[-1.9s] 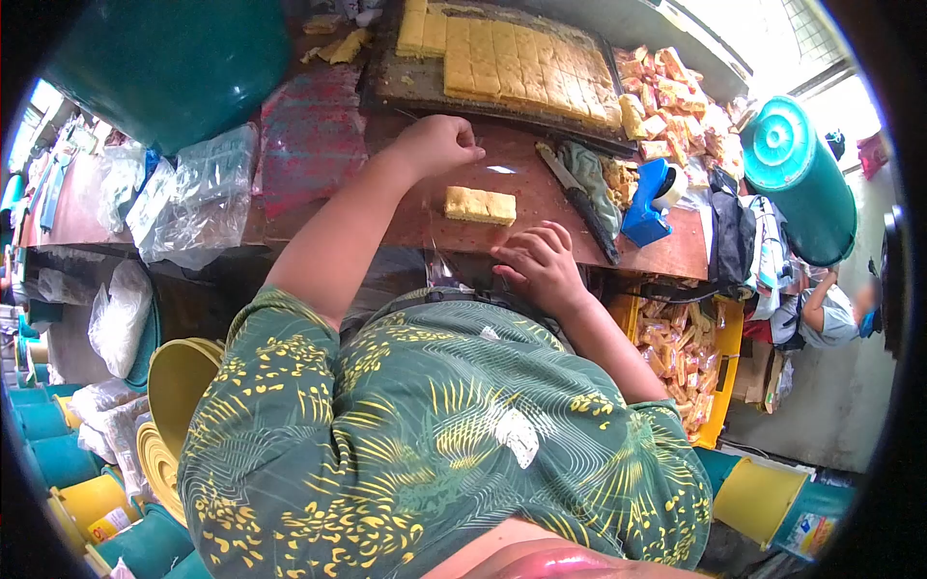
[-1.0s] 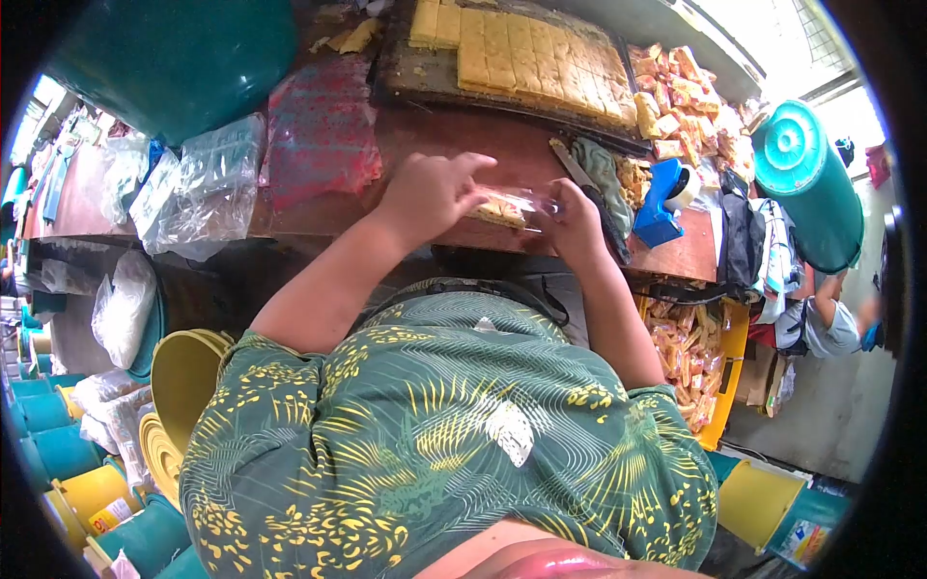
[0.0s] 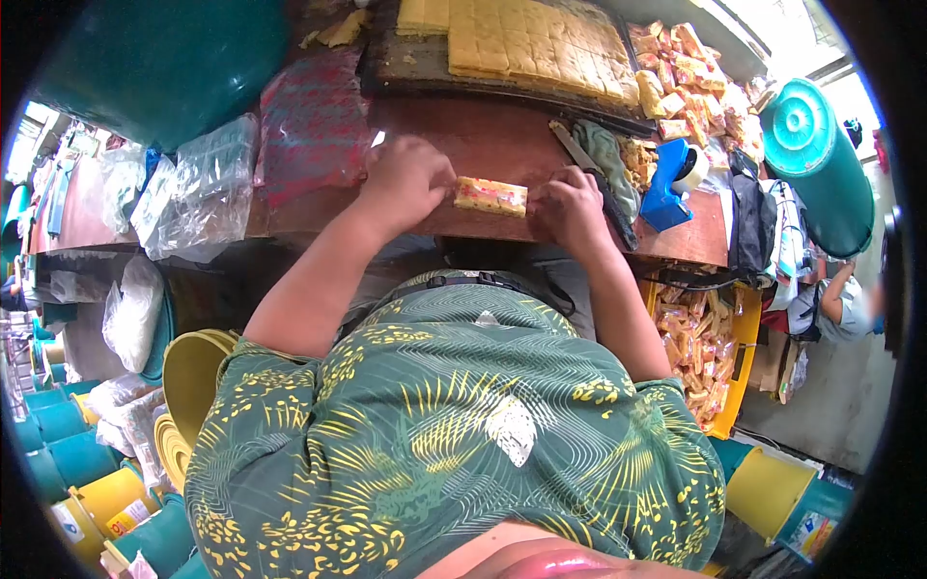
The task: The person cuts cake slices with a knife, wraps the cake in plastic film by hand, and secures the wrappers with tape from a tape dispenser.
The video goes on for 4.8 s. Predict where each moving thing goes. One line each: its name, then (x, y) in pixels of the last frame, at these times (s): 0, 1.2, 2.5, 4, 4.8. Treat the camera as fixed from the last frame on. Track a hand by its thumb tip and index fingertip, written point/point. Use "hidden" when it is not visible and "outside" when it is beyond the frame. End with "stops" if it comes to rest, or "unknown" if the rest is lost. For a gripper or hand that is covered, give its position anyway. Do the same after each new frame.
yellow cake slice: (490, 197) (527, 201) (530, 207) (539, 218) (542, 224)
clear printed plastic wrapper: (490, 195) (527, 202) (530, 208) (541, 222) (544, 226)
left hand: (445, 193)/(441, 182) (519, 228)/(529, 179) (525, 227)/(530, 183) (513, 223)/(527, 193) (515, 228)/(521, 200)
right hand: (541, 207)/(539, 192) (524, 249)/(525, 229) (537, 248)/(542, 241) (678, 189)/(674, 193) (678, 231)/(673, 228)

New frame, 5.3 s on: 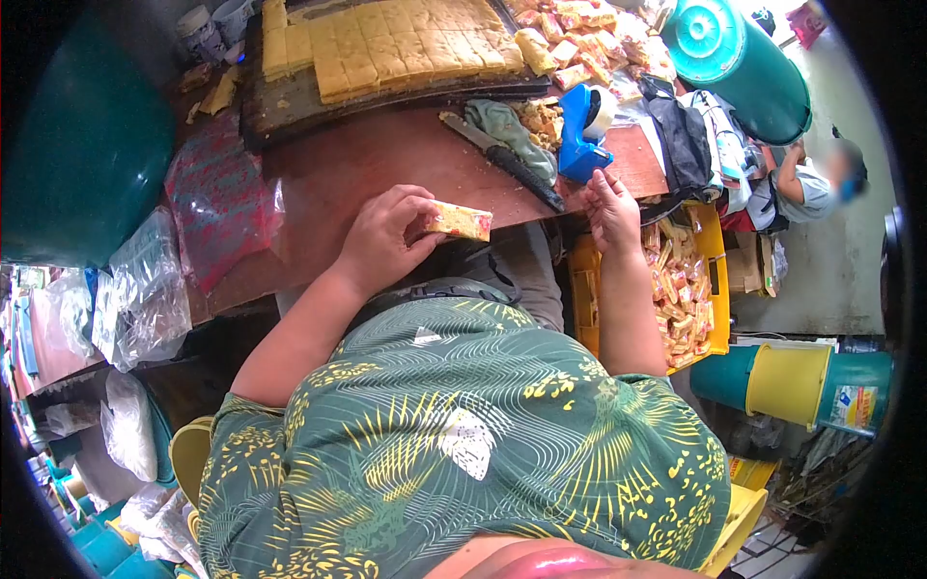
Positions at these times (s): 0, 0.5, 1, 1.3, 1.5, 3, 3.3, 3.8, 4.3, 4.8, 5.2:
yellow cake slice: (456, 221) (446, 221) (427, 233) (443, 225) (457, 211) hidden hidden hidden hidden hidden hidden
rough-edged yellow cake slice: (275, 36) (275, 36) (275, 36) (275, 36) (275, 36) (359, 9) (451, 102) (436, 140) (443, 157) (446, 162) (444, 164)
clear printed plastic wrapper: (459, 221) (449, 220) (427, 233) (443, 225) (457, 211) hidden hidden hidden hidden hidden hidden
left hand: (433, 235)/(431, 212) (436, 239)/(429, 216) (437, 246)/(427, 219) (437, 245)/(426, 217) (447, 238)/(438, 212) (344, 131)/(342, 116) (439, 139)/(435, 103) (428, 146)/(430, 132) (447, 160)/(436, 148) (453, 164)/(444, 155) (462, 170)/(440, 159)
right hand: (600, 170)/(596, 175) (604, 178)/(613, 184) (430, 233)/(447, 221) (466, 227)/(485, 205) (490, 239)/(490, 213) (348, 16)/outside (444, 135)/(475, 62) (511, 169)/(512, 144) (470, 174)/(464, 157) (479, 172)/(460, 157) (489, 161)/(466, 157)

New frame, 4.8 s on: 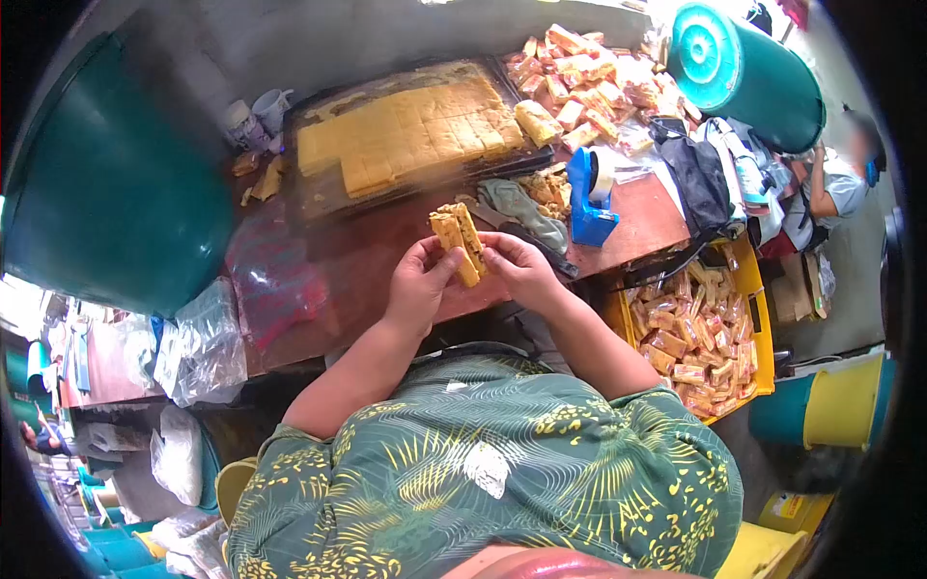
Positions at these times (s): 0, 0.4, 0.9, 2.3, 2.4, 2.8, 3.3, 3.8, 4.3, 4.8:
rough-edged yellow cake slice: (459, 243) (459, 245) (461, 245) (457, 245) (456, 245) (458, 246) (455, 245) (451, 151) (418, 62) (426, 69)
left hand: (457, 249)/(453, 239) (466, 253)/(450, 243) (471, 253)/(453, 243) (466, 253)/(450, 244) (463, 254)/(448, 245) (451, 248)/(454, 235) (435, 248)/(446, 240) (354, 206)/(346, 198) (360, 212)/(353, 202) (366, 214)/(359, 202)
right hand: (483, 252)/(468, 239) (493, 241)/(474, 238) (490, 244)/(481, 237) (489, 241)/(480, 233) (489, 241)/(481, 234) (491, 242)/(482, 235) (473, 256)/(466, 227) (437, 166)/(450, 129) (410, 73)/(413, 45) (297, 143)/(313, 132)

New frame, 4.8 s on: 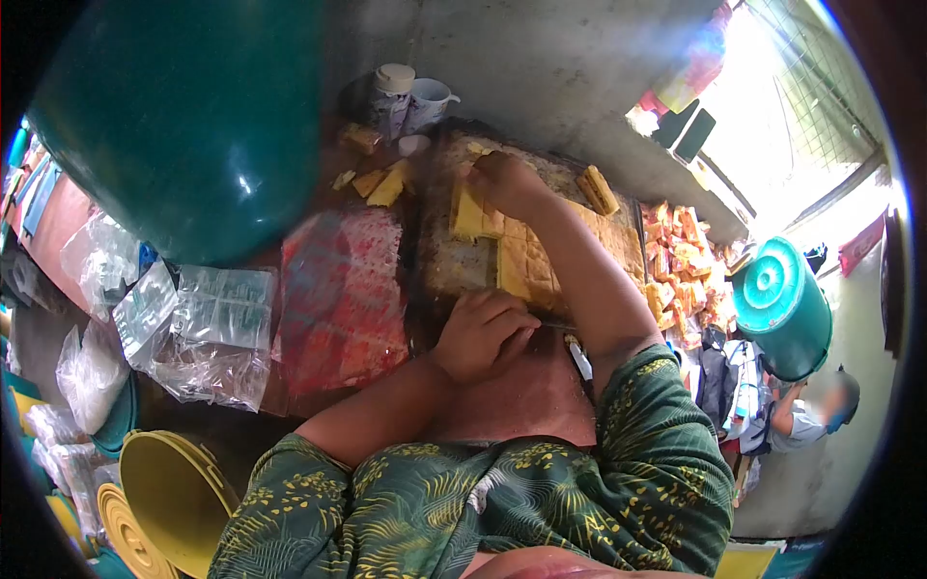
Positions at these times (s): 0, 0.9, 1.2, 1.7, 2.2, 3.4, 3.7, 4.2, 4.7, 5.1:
yellow layered cake slice: (488, 211) (539, 284) (561, 365) (555, 380) (545, 385) (560, 399) stops
thin yellow cake slice: (465, 211) (484, 207) stops
black-handled knife: (585, 371) (585, 371) (583, 371) (581, 372) (584, 391) (568, 421) (569, 425) (574, 416) stops
left hand: (525, 334)/(531, 323) (538, 349)/(541, 319) (560, 380)/(566, 336) (540, 371)/(554, 361) (536, 373)/(546, 372) (552, 382)/(566, 383) (553, 384)/(561, 384) (550, 381)/(562, 380) (551, 384)/(568, 388) (553, 388)/(568, 392)
right hand: (461, 180)/(475, 175) (548, 303)/(581, 259) (564, 408)/(590, 377) (598, 417)/(612, 399) (600, 434)/(609, 416) (590, 459)/(589, 440) (593, 460)/(591, 444) (594, 456)/(591, 439) stops

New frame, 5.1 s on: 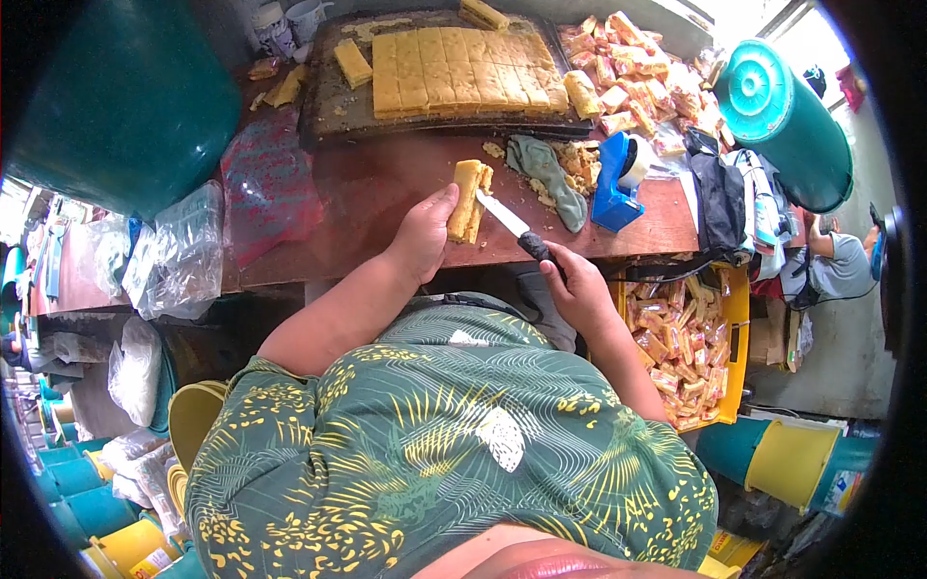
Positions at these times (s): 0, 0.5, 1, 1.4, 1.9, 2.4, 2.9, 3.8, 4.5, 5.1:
yellow layered cake slice: (469, 200) (471, 205) (474, 208) (475, 208) (474, 209) (473, 206) (446, 184) (392, 162) (393, 176) (425, 209)
black-handled knife: (526, 237) (538, 231) (541, 235) (542, 237) (545, 232) (538, 231) (509, 252) (501, 264) (478, 249) (462, 224)
left hand: (452, 184)/(480, 189) (454, 186)/(483, 193) (460, 190)/(483, 196) (461, 192)/(483, 197) (458, 190)/(484, 197) (457, 189)/(482, 195) (428, 174)/(449, 170) (390, 161)/(382, 144) (392, 175)/(378, 152) (436, 229)/(405, 166)
right hand: (543, 264)/(543, 245) (551, 256)/(555, 238) (559, 262)/(562, 241) (558, 261)/(560, 243) (558, 257)/(558, 244) (553, 255)/(548, 247) (527, 276)/(522, 247) (525, 277)/(520, 264) (509, 267)/(507, 250) (484, 261)/(473, 212)

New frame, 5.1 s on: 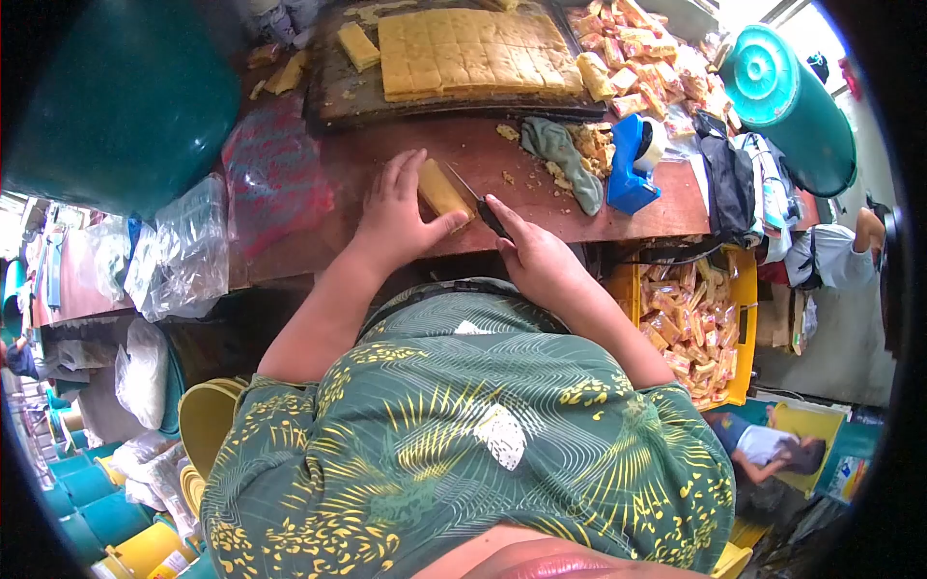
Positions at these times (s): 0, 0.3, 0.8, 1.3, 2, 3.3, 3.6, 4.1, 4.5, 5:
yellow layered cake slice: (442, 194) (442, 195) (441, 194) (446, 198) (419, 193) (496, 202) (513, 171) (439, 198) (431, 205) (432, 203)
black-handled knife: (482, 208) (489, 192) (478, 189) (506, 249) (536, 260) (464, 177) stops
clear printed plastic wrapper: hidden hidden hidden hidden hidden (372, 189) (367, 176) (410, 223) (416, 223) (428, 189)
left hand: (454, 214)/(420, 150) (458, 228)/(422, 156) (455, 226)/(423, 162) (456, 224)/(422, 160) (440, 226)/(388, 150) (364, 205)/(346, 182) (390, 219)/(379, 211) (402, 252)/(379, 203) (400, 251)/(376, 204) (407, 161)/(387, 151)
right hand: (505, 246)/(492, 196) (499, 244)/(484, 195) (503, 241)/(478, 189) (545, 304)/(520, 248) (562, 300)/(542, 259) (473, 217)/(486, 181) (500, 180)/(506, 153) (444, 219)/(431, 170) (438, 224)/(422, 187) (474, 268)/(460, 253)

